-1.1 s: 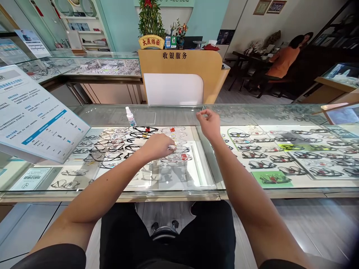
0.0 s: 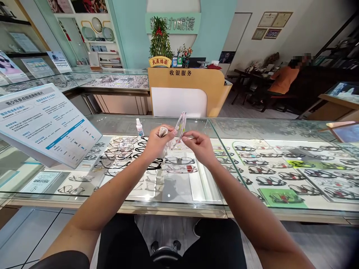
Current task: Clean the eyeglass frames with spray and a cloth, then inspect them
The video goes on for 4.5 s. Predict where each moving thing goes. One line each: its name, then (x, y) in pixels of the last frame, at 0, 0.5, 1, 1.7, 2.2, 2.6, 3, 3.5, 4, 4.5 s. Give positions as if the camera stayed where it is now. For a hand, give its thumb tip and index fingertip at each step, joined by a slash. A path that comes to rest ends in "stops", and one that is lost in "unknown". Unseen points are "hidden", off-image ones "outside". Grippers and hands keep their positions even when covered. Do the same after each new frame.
clear-framed eyeglasses: (180, 130) (181, 131) (180, 130) (184, 134) (175, 124) (170, 122) (183, 129) (192, 126) stops
cream cleaning cloth: (163, 132) (165, 134) (164, 133) (170, 138) (163, 132) (157, 129) (168, 135) (152, 145) stops
left hand: (179, 131)/(173, 134) (182, 133)/(177, 136) (180, 132)/(176, 134) (186, 139)/(180, 140) (178, 129)/(174, 132) (172, 124)/(169, 128) (183, 135)/(179, 133) (158, 131)/(155, 126) (146, 126)/(139, 118) (141, 128)/(138, 124)
right hand: (181, 137)/(182, 140) (183, 136)/(184, 140) (202, 125)/(200, 128) (188, 133)/(191, 125) (196, 136)/(194, 123) (188, 139)/(184, 132) (176, 142)/(175, 134) (185, 134)/(183, 126) (185, 135)/(182, 128) (184, 135)/(181, 129)

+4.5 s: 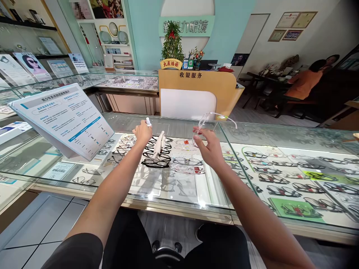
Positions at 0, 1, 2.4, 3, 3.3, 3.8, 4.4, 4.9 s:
clear-framed eyeglasses: (201, 127) (195, 131) (196, 130) (197, 129) (197, 129) (198, 128) stops
cream cleaning cloth: (159, 145) (159, 145) (159, 145) (159, 145) (159, 145) (159, 143) (170, 137) (186, 145)
small white spray bottle: (149, 126) (172, 127) (157, 121) (153, 125) stops
left hand: (150, 127)/(148, 124) (164, 111)/(170, 136) (158, 123)/(157, 124) (151, 129)/(149, 126) (150, 129)/(148, 125) (164, 134)/(158, 137) (173, 121)/(169, 129) (191, 133)/(188, 140)
right hand: (194, 136)/(191, 130) (194, 138)/(187, 137) (197, 135)/(189, 131) (197, 134)/(188, 131) (197, 134)/(188, 131) (199, 134)/(190, 130) stops

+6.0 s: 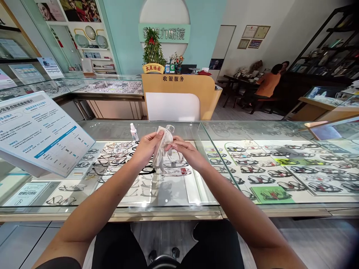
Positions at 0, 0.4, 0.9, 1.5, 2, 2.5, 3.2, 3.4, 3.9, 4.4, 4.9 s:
clear-framed eyeglasses: (170, 138) (169, 140) (169, 140) (167, 144) (169, 142) (167, 143) (179, 132) (176, 132) (178, 133) (180, 132) (181, 132)
cream cleaning cloth: (163, 143) (168, 141) (167, 139) (166, 145) (168, 142) (165, 150) (171, 156) (172, 157) (172, 153) (170, 154) (172, 156)
left hand: (165, 130)/(165, 140) (170, 138)/(166, 138) (174, 142)/(166, 143) (173, 139)/(166, 141) (169, 142)/(168, 137) (166, 131)/(164, 144) (174, 139)/(171, 150) (175, 141)/(173, 152) (180, 148)/(177, 148) (178, 144)/(174, 145) (170, 134)/(171, 147)
right hand: (171, 144)/(166, 151) (173, 142)/(167, 150) (171, 144)/(167, 152) (168, 147)/(164, 156) (172, 143)/(169, 154) (168, 148)/(163, 157) (182, 135)/(172, 137) (179, 137)/(169, 139) (178, 138)/(167, 138) (179, 138)/(167, 133) (180, 138)/(170, 138)

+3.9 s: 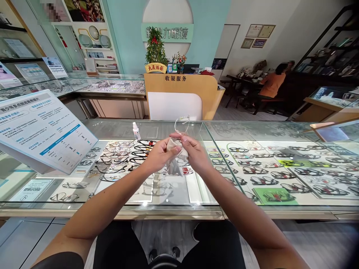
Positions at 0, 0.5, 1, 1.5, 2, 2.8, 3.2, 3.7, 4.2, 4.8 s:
clear-framed eyeglasses: (181, 132) (182, 131) (184, 131) (188, 129) (184, 134) (177, 143) (170, 127) (163, 66) (166, 74) (172, 75)
cream cleaning cloth: (174, 152) (172, 152) (175, 154) (145, 145) (142, 157) hidden hidden (138, 154) stops
left hand: (183, 147)/(179, 147) (181, 142)/(177, 144) (173, 133)/(173, 146) (146, 120)/(142, 133) (148, 140)/(146, 141) (177, 147)/(170, 128) (166, 133)/(150, 118) (158, 88)/(127, 56) (160, 93)/(130, 64) (163, 91)/(143, 68)
right hand: (181, 137)/(170, 137) (182, 137)/(170, 132) (183, 136)/(172, 137) (191, 130)/(182, 133) (188, 133)/(181, 144) (183, 140)/(179, 148) (183, 141)/(191, 121) (189, 91)/(199, 59) (186, 94)/(193, 57) (192, 91)/(199, 64)

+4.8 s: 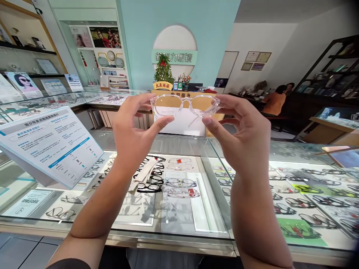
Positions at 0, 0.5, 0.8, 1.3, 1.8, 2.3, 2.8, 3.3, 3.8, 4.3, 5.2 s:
clear-framed eyeglasses: (185, 105) (184, 106) (184, 106) (185, 105) (185, 105) (184, 105) (182, 101) (178, 102) (179, 104) (181, 106) (182, 107)
left hand: (176, 118)/(159, 97) (172, 115)/(159, 98) (171, 115)/(158, 99) (170, 115)/(159, 101) (171, 115)/(157, 99) (173, 117)/(157, 98) (169, 119)/(153, 91) (172, 123)/(149, 90) (172, 119)/(148, 94) (175, 128)/(147, 95) (175, 123)/(151, 96)
right hand: (203, 119)/(210, 96) (200, 120)/(207, 103) (202, 119)/(208, 102) (205, 118)/(207, 101) (204, 119)/(206, 101) (203, 120)/(205, 99) (202, 118)/(209, 95) (196, 119)/(204, 95) (195, 120)/(203, 96) (216, 107)/(208, 101) (215, 105)/(211, 106)

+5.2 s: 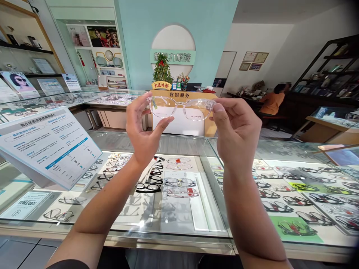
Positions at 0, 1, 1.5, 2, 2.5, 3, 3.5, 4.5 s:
clear-framed eyeglasses: (181, 107) (183, 109) (183, 109) (184, 109) (182, 111) (189, 123) (191, 124) (190, 113)
left hand: (173, 122)/(150, 95) (175, 124)/(154, 97) (177, 127)/(151, 97) (174, 127)/(153, 98) (173, 129)/(151, 98) (183, 134)/(167, 106) (188, 141)/(174, 105) (182, 119)/(177, 125)
right hand: (214, 105)/(209, 105) (218, 105)/(209, 104) (219, 103)/(211, 102) (220, 103)/(209, 106) (215, 105)/(211, 108) (198, 117)/(194, 121) (194, 122)/(193, 129) (191, 118)/(190, 123)

